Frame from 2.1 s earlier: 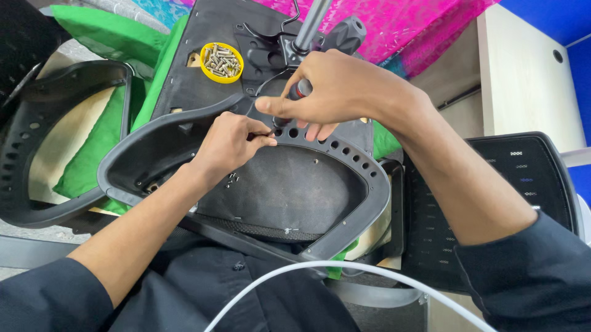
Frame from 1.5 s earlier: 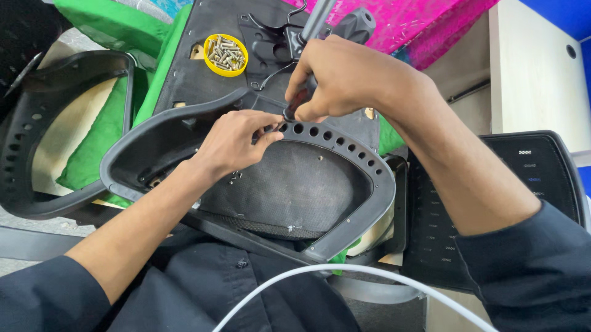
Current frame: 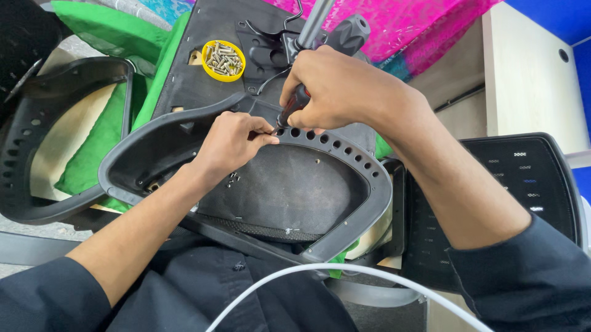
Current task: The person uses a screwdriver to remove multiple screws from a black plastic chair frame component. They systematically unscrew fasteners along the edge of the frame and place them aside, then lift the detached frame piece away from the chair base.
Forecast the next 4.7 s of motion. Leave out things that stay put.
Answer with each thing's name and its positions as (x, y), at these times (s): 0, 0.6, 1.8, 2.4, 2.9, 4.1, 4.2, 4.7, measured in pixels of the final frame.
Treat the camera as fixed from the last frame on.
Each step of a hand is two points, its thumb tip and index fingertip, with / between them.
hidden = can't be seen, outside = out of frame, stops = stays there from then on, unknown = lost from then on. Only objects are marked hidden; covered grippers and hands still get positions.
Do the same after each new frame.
screwdriver with red and black handle: (295, 103) (294, 106) (296, 109) (288, 116) (300, 93) (293, 97) (296, 94) (283, 102)
left hand: (277, 141)/(271, 130) (279, 142)/(273, 129) (279, 141)/(274, 129) (280, 142)/(270, 131) (279, 140)/(268, 133) (276, 140)/(267, 131) (277, 139)/(268, 130) (238, 148)/(247, 124)
right hand: (301, 118)/(291, 104) (313, 113)/(281, 107) (307, 123)/(296, 109) (312, 119)/(282, 115) (283, 109)/(301, 105) (280, 125)/(291, 92) (284, 118)/(301, 99) (293, 118)/(282, 101)

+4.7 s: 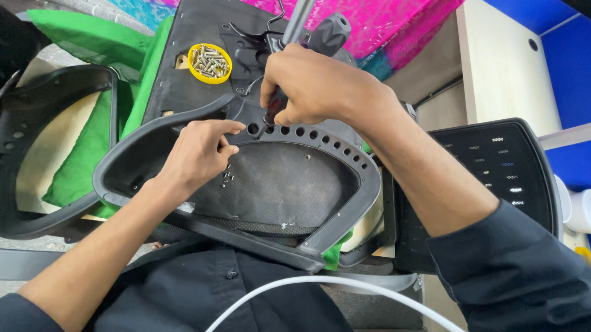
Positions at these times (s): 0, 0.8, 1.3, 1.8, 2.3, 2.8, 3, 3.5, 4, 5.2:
screwdriver with red and black handle: (275, 105) (281, 109) (280, 100) (279, 106) (278, 106) (292, 96) (284, 97) (281, 96) (281, 106) (283, 97)
left hand: (233, 152)/(240, 128) (266, 131)/(265, 123) (269, 127)/(269, 118) (269, 131)/(267, 117) (271, 130)/(264, 115) (275, 128)/(271, 116) (272, 128)/(266, 117) (282, 124)/(281, 109) (288, 127)/(271, 116) (287, 127)/(276, 108)
right hand: (286, 120)/(274, 103) (290, 121)/(271, 116) (273, 110)/(284, 109) (287, 120)/(273, 109) (295, 111)/(262, 107) (279, 114)/(294, 104) (283, 109)/(289, 98) (279, 112)/(281, 106) (293, 120)/(267, 104) (282, 107)/(291, 94)

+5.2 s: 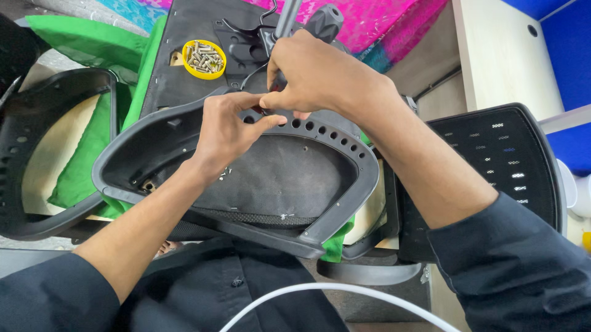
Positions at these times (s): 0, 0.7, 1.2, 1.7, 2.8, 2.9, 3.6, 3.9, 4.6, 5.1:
screwdriver with red and black handle: (275, 90) (273, 100) (273, 85) (265, 98) (276, 94) (274, 96) (280, 89) (282, 81) (273, 97) (278, 81)
left hand: (282, 120)/(270, 102) (278, 120)/(271, 98) (280, 119)/(253, 109) (277, 125)/(258, 105) (282, 124)/(257, 113) (285, 125)/(256, 109) (272, 116)/(270, 102) (281, 116)/(263, 107) (278, 115)/(270, 93) (280, 114)/(256, 103)
right hand: (274, 100)/(283, 86) (281, 103)/(262, 94) (271, 102)/(284, 97) (272, 113)/(262, 97) (280, 110)/(271, 93) (281, 111)/(268, 95) (272, 121)/(268, 93) (273, 104)/(287, 87) (296, 101)/(261, 94) (270, 98)/(294, 96)

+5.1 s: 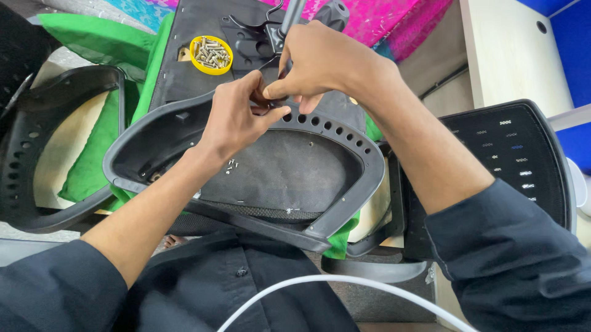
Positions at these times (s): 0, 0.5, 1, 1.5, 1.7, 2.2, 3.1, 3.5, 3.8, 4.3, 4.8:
screwdriver with red and black handle: (284, 77) (276, 94) (281, 92) (283, 105) (282, 104) (279, 103) (282, 95) (283, 93) (279, 102) (273, 109) (272, 117)
left hand: (285, 111)/(261, 101) (218, 122)/(222, 84) (220, 121)/(223, 80) (220, 122)/(224, 82) (220, 122)/(223, 83) (219, 122)/(222, 85) (218, 123)/(221, 85) (217, 123)/(220, 84) (217, 123)/(220, 86) stops
right hand: (275, 95)/(299, 94) (278, 103)/(266, 89) (270, 120)/(256, 84) (285, 110)/(299, 111) (288, 111)/(287, 104) (301, 110)/(277, 102) (267, 113)/(275, 86) (287, 100)/(284, 93) (285, 103)/(283, 96) (282, 114)/(277, 101) (290, 120)/(292, 111)

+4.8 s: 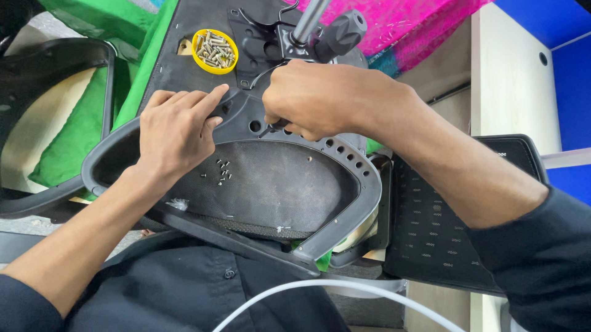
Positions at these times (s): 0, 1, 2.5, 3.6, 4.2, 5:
screwdriver with red and black handle: (278, 124) (291, 107) (282, 111) (276, 123) (278, 116) (290, 111)
left hand: (217, 121)/(224, 87) (217, 122)/(224, 86) (217, 121)/(225, 89) (221, 125)/(228, 89) (267, 136)/(267, 111) (252, 127)/(263, 109)
right hand: (296, 129)/(300, 119) (282, 123)/(276, 118) (291, 122)/(272, 111) (295, 116)/(280, 125) (279, 113)/(261, 116) (295, 118)/(306, 117)

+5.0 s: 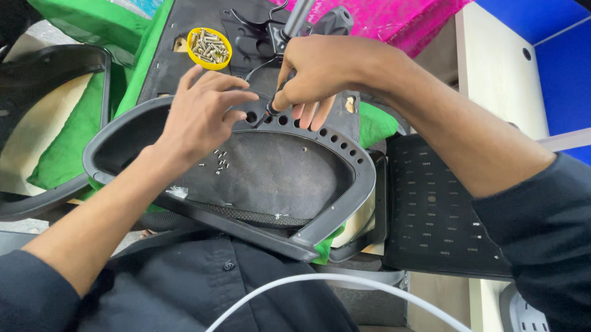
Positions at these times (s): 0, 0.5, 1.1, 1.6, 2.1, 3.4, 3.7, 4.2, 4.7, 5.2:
screwdriver with red and black handle: (277, 100) (263, 103) (259, 107) (256, 117) (262, 104) (257, 114) (262, 97) (262, 102) (246, 110) (272, 103)
left hand: (242, 118)/(252, 101) (201, 122)/(175, 108) (196, 124)/(171, 110) (199, 123)/(174, 106) (203, 121)/(177, 106) (203, 120)/(177, 105) (203, 120)/(177, 103) (203, 121)/(178, 107) stops
right hand: (282, 105)/(293, 106) (265, 110)/(273, 109) (279, 109)/(256, 103) (267, 115)/(262, 110) (251, 119)/(230, 83) (272, 105)/(259, 108) (252, 96)/(247, 78) (264, 106)/(273, 105) (253, 121)/(233, 111) (292, 107)/(259, 115)

